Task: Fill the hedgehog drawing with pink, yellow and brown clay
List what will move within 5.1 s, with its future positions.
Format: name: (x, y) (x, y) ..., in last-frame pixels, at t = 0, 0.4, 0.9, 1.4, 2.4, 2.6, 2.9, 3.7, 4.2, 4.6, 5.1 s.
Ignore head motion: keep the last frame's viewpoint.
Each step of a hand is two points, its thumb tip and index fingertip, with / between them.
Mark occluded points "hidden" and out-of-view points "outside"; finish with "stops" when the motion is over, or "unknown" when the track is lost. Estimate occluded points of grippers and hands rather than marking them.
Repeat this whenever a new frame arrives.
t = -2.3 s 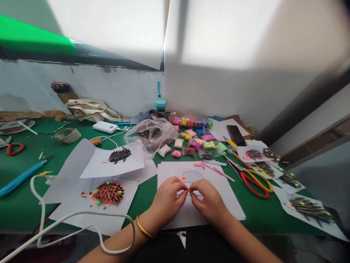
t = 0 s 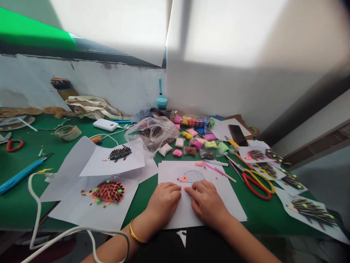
right hand: (194, 196)/(185, 189) (192, 196)/(186, 193) (191, 196)/(184, 188) (190, 197)/(184, 186) (190, 202)/(184, 190) (191, 200)/(185, 191) (190, 198)/(185, 187) (190, 199)/(182, 191) (191, 197)/(185, 188) (190, 198)/(184, 187) (192, 200)/(185, 191)

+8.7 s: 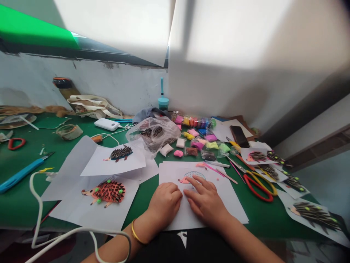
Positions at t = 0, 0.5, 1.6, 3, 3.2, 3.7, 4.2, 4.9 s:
left hand: (179, 197)/(181, 199) (179, 197)/(181, 199) (180, 197)/(181, 199) (179, 198)/(184, 192) stops

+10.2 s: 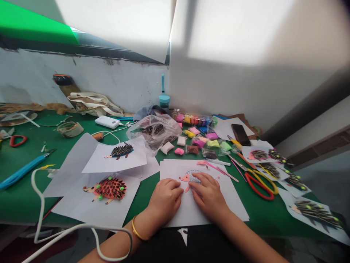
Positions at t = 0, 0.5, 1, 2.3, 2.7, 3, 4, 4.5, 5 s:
small pink clay roll: (187, 189) (186, 190) (186, 190) (194, 184) stops
left hand: (181, 193)/(185, 193) (181, 193)/(185, 193) (181, 193)/(185, 193) (187, 197)/(195, 187) stops
right hand: (195, 189)/(189, 184) (192, 187)/(189, 188) (191, 186)/(189, 187) (197, 181)/(194, 183) (202, 183)/(195, 180) (201, 185)/(195, 182) stops

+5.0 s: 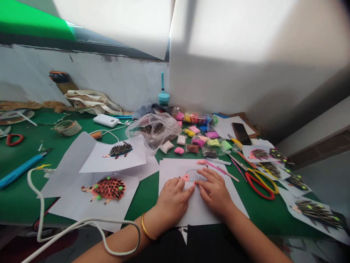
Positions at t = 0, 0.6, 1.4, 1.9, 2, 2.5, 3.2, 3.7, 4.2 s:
left hand: (185, 197)/(195, 187) (186, 197)/(191, 189) (187, 196)/(190, 190) (187, 195)/(189, 191) (187, 195)/(189, 191) (187, 197)/(197, 187) (188, 199)/(191, 193) (188, 199)/(191, 194) (191, 199)/(195, 191)

